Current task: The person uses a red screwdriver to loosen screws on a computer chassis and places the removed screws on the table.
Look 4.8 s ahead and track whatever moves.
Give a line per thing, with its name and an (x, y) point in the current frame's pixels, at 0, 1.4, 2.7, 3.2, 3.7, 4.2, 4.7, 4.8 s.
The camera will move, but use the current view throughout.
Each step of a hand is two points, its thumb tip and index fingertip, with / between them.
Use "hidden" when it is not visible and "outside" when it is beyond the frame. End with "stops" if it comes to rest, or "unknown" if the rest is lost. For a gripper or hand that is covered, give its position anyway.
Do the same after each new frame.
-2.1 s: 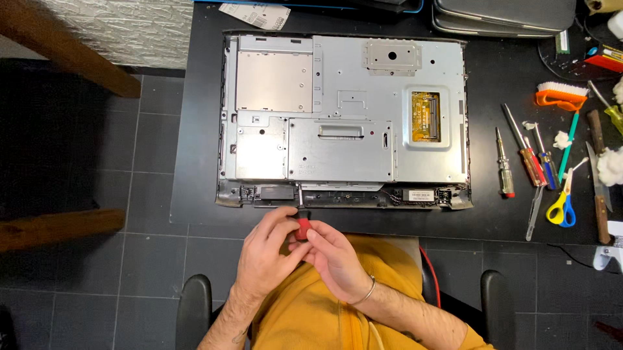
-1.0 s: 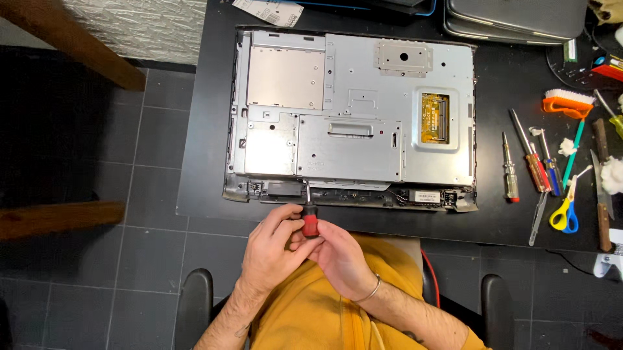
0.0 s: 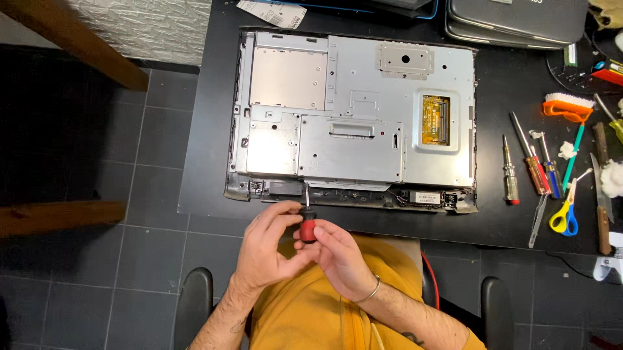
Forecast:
stubby red and black screwdriver: (308, 222) (461, 236) (505, 235) (507, 212) (496, 208) (492, 205) (489, 203) (488, 202)
left hand: (313, 239)/(299, 219) (414, 131)/(434, 122) (586, 56)/(599, 60) (427, 63)/(430, 57) (320, 192)/(308, 136) (343, 191)/(338, 140) stops
right hand: (316, 230)/(303, 229) (453, 246)/(445, 231) (493, 222)/(491, 229) (498, 211)/(500, 205) (489, 205)/(498, 200) (486, 203)/(497, 196) stops

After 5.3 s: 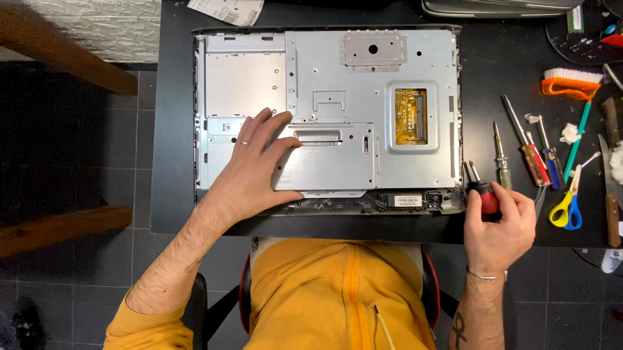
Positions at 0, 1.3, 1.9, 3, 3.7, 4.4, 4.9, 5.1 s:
left hand: (301, 198)/(298, 147) (296, 192)/(297, 140) (297, 192)/(297, 142) (298, 193)/(299, 140) (230, 189)/(207, 153) (223, 178)/(200, 160) (234, 180)/(201, 156) (234, 180)/(202, 155)
right hand: (478, 192)/(492, 184) (335, 191)/(331, 146) (336, 187)/(331, 145) (334, 185)/(327, 140) (423, 174)/(442, 152) (365, 204)/(383, 176) (284, 211)/(301, 152) (278, 213)/(293, 153)

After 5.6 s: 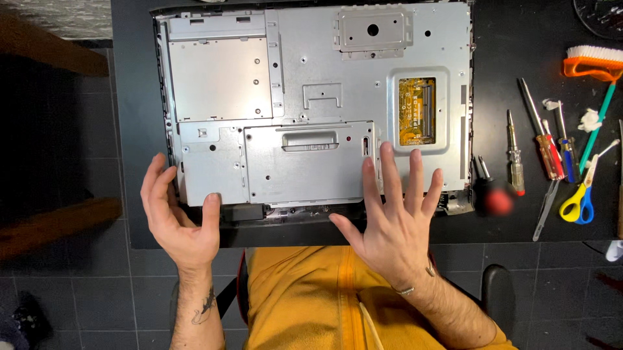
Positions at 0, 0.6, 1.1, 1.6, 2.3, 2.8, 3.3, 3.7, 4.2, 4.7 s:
long screwdriver with amber-red handle: (541, 135) (541, 135) (541, 135) (541, 135) (541, 135) (541, 135) (541, 135) (541, 135) (539, 131) (565, 133)
left hand: (210, 193)/(175, 170) (208, 192)/(177, 171) (211, 194)/(179, 172) (213, 190)/(178, 173) (217, 191)/(181, 173) (283, 186)/(265, 154) (264, 197)/(250, 176) (246, 186)/(229, 170) (252, 186)/(233, 170) (259, 202)/(250, 186)
right hand: (328, 215)/(365, 161) (351, 216)/(387, 169) (351, 213)/(389, 171) (351, 212)/(388, 170) (353, 212)/(389, 171) (349, 219)/(387, 153) (517, 207)/(540, 193) (556, 204)/(566, 196) (542, 161)/(558, 153) (572, 160)/(580, 152)

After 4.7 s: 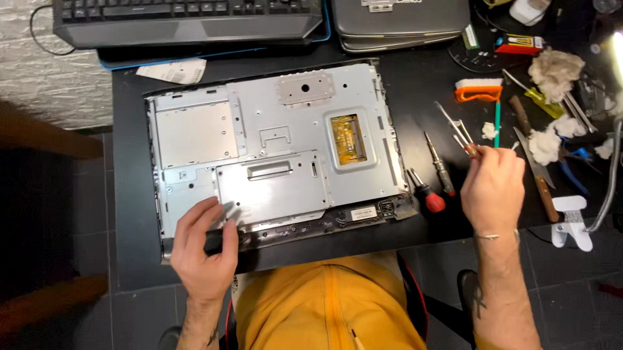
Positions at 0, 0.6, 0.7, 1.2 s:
long screwdriver with amber-red handle: (465, 142) (320, 198) (315, 198) (305, 189)
left hand: (227, 220)/(218, 206) (272, 199)/(239, 161) (275, 197)/(241, 159) (277, 197)/(243, 158)
right hand: (474, 160)/(477, 153) (332, 211)/(320, 193) (323, 211)/(313, 193) (323, 206)/(312, 198)

